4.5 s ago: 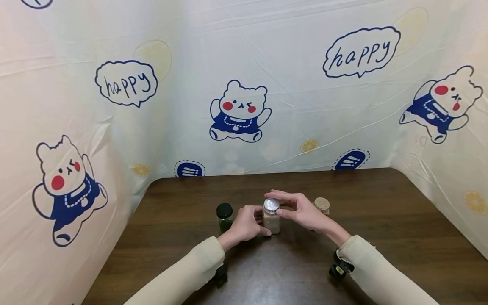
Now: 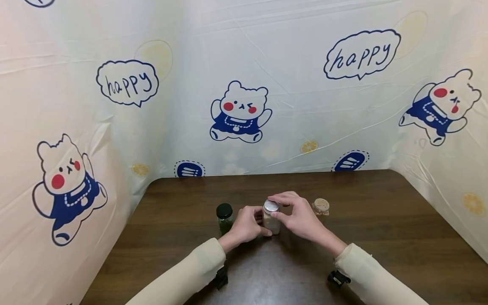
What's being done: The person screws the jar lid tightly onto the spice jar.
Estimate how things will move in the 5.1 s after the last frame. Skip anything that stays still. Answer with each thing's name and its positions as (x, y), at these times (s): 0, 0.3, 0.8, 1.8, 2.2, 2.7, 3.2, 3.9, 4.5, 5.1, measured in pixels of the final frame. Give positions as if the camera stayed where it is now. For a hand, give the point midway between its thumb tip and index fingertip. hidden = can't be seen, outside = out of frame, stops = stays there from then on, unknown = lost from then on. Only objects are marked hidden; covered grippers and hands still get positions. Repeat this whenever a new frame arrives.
right hand: (263, 207) (262, 207) (261, 207) (261, 207) (261, 208) (261, 207) (261, 208) (261, 209) (269, 209) (277, 213)

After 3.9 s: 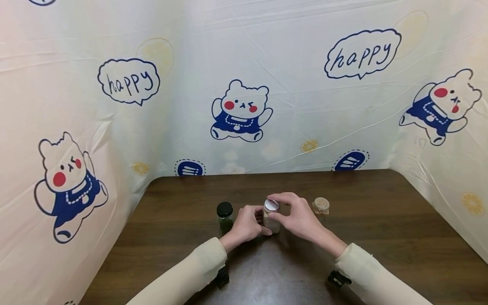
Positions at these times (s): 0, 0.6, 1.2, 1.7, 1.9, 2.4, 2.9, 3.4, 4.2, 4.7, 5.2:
left hand: (266, 223) (265, 223) (264, 217) (263, 208) (264, 207) (264, 202) (263, 200) (267, 200) (287, 219) (296, 231) (301, 238)
right hand: (261, 207) (269, 207) (277, 212) (283, 214) (285, 216) (289, 218) (291, 220) (295, 224) (301, 231) (305, 232) (311, 237)

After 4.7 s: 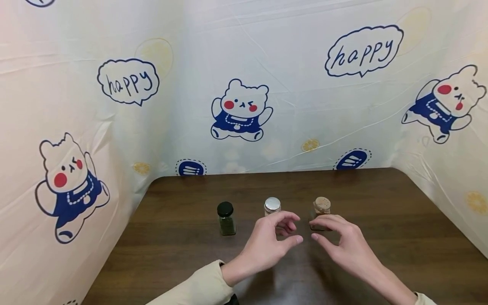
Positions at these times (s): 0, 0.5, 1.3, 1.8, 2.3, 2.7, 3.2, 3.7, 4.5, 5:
left hand: (296, 231) (301, 238) (307, 231) (307, 225) (307, 224) (308, 220) (309, 214) stops
right hand: (305, 232) (311, 237) (315, 238) (318, 240) (324, 239) (328, 240) (328, 242) (328, 241) (328, 244) (327, 246)

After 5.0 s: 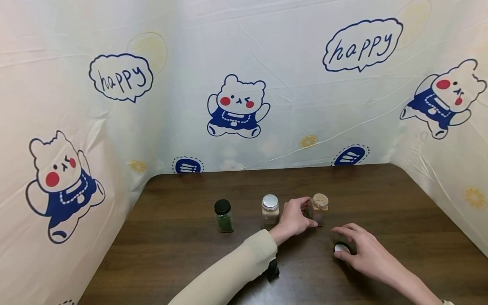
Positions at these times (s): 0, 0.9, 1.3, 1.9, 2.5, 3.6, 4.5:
right hand: (325, 243) (324, 244) (325, 248) (327, 251) (329, 253) (334, 254) (338, 253)

